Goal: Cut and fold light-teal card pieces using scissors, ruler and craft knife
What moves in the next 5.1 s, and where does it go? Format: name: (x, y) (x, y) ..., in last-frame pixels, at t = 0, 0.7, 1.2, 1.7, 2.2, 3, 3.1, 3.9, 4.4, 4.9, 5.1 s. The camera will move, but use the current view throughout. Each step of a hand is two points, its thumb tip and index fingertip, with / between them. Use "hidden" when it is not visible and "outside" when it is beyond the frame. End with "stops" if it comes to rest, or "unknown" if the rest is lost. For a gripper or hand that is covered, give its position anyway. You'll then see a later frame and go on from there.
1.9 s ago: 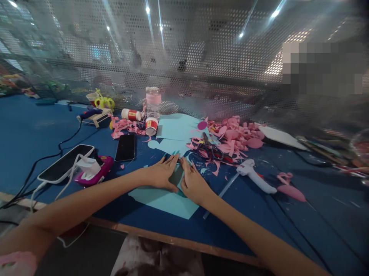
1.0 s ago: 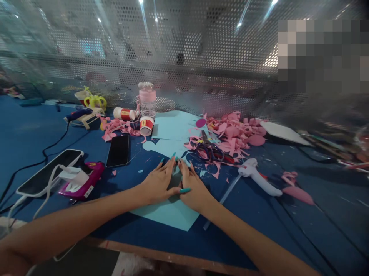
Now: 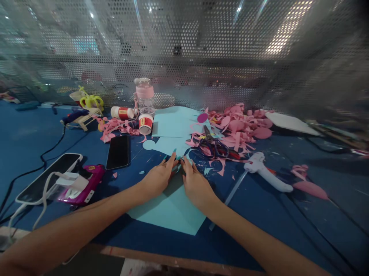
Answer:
light-teal card sheet: (174, 203) (173, 203) (175, 203) (175, 205) (176, 207) (176, 207) (176, 206) (177, 207) stops
left hand: (171, 172)/(177, 151) (171, 172)/(178, 152) (167, 175)/(177, 154) (169, 177)/(178, 156) (178, 184)/(183, 158) (180, 182)/(183, 154) (180, 182)/(183, 155) (180, 185)/(183, 157) (179, 188)/(183, 160) (179, 190)/(184, 163) (178, 193)/(183, 162)
right hand: (186, 174)/(182, 156) (186, 174)/(181, 154) (187, 174)/(181, 156) (190, 179)/(182, 156) (189, 180)/(192, 155) (190, 187)/(185, 171) (190, 187)/(186, 170) (192, 190)/(184, 167) (190, 191)/(181, 172) (192, 187)/(185, 172) (190, 187)/(189, 163)

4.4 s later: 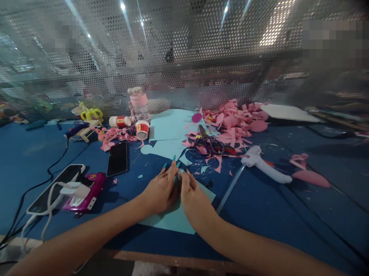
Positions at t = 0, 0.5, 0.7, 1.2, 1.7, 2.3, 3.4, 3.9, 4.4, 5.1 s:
left hand: (177, 188)/(177, 160) (176, 190)/(177, 163) (176, 193)/(176, 162) (176, 192)/(174, 162) (174, 194)/(173, 162) (174, 195)/(172, 163) (171, 200)/(174, 165) (172, 200)/(173, 167) (171, 202)/(174, 169) (171, 201)/(173, 171)
right hand: (188, 190)/(178, 172) (188, 186)/(180, 172) (187, 186)/(182, 162) (183, 190)/(181, 163) (184, 190)/(179, 166) (182, 194)/(177, 167) (184, 192)/(178, 168) (184, 193)/(178, 167) (185, 193)/(177, 170) (184, 195)/(178, 175)

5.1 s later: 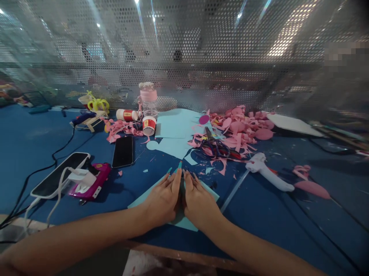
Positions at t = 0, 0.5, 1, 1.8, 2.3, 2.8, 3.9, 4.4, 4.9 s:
white hot glue gun: (265, 170) (265, 170) (265, 170) (265, 170) (265, 170) (261, 168) (217, 206) (221, 206) (235, 210)
right hand: (188, 194)/(183, 173) (189, 194)/(184, 172) (189, 195)/(185, 170) (190, 200)/(186, 176) (224, 181)/(222, 162) (254, 169)/(258, 169) (216, 210)/(217, 207) (222, 212)/(222, 208) (235, 215)/(233, 210)

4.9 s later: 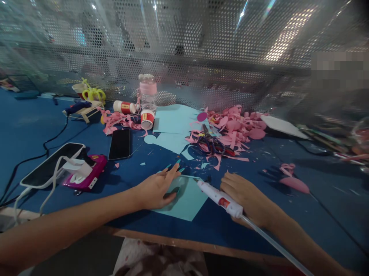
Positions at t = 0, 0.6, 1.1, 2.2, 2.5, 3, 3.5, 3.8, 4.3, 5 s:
light-teal card sheet: (181, 197) (182, 197) (182, 198) (182, 198) (182, 198) (181, 198) (175, 197) (177, 198) (171, 196) (172, 182)
white hot glue gun: (227, 202) (230, 204) (228, 203) (253, 173) stops
left hand: (174, 193)/(181, 163) (175, 192)/(183, 164) (175, 193)/(183, 164) (174, 193)/(182, 164) (174, 193)/(182, 164) (174, 193)/(183, 166) (174, 183)/(179, 154) (176, 190)/(185, 166) (176, 173)/(182, 161) (178, 164)/(183, 154)
right hand: (227, 206)/(226, 202) (230, 210)/(229, 204) (224, 208)/(224, 202) (196, 202)/(188, 168) (195, 204)/(188, 170) (195, 205)/(188, 172) (195, 206)/(188, 172) (195, 206)/(189, 172) (195, 207)/(190, 173) (198, 184)/(197, 154)

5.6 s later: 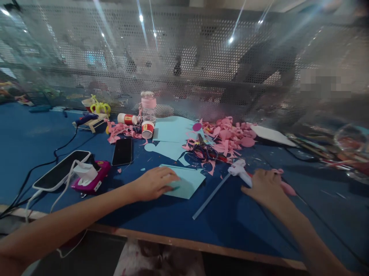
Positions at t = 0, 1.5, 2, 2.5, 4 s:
light-teal card sheet: (180, 182) (169, 181) (166, 180) (167, 180) (169, 180)
white hot glue gun: (243, 173) (189, 183) (183, 180) (186, 181) (190, 182)
left hand: (172, 184)/(179, 176) (165, 184)/(158, 148) (166, 184)/(157, 148) (166, 184)/(157, 149) (166, 183)/(159, 152)
right hand: (241, 180)/(247, 171) (193, 185)/(192, 183) (187, 182)/(186, 179) (192, 184)/(190, 181) (193, 186)/(194, 183)

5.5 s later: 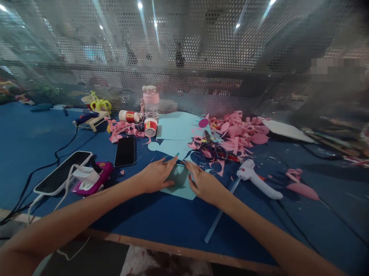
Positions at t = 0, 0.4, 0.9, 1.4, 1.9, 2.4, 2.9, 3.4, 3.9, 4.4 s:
left hand: (173, 183)/(180, 157) (174, 184)/(178, 153) (174, 184)/(178, 152) (174, 184)/(177, 154) (178, 186)/(176, 153) (182, 193)/(179, 158) (182, 194)/(179, 160) (183, 195)/(178, 160) (183, 197)/(178, 163) (183, 199)/(177, 163)
right hand: (191, 177)/(185, 162) (191, 177)/(186, 158) (191, 177)/(186, 159) (192, 178)/(185, 161) (192, 180)/(186, 158) (193, 183)/(186, 160) stops

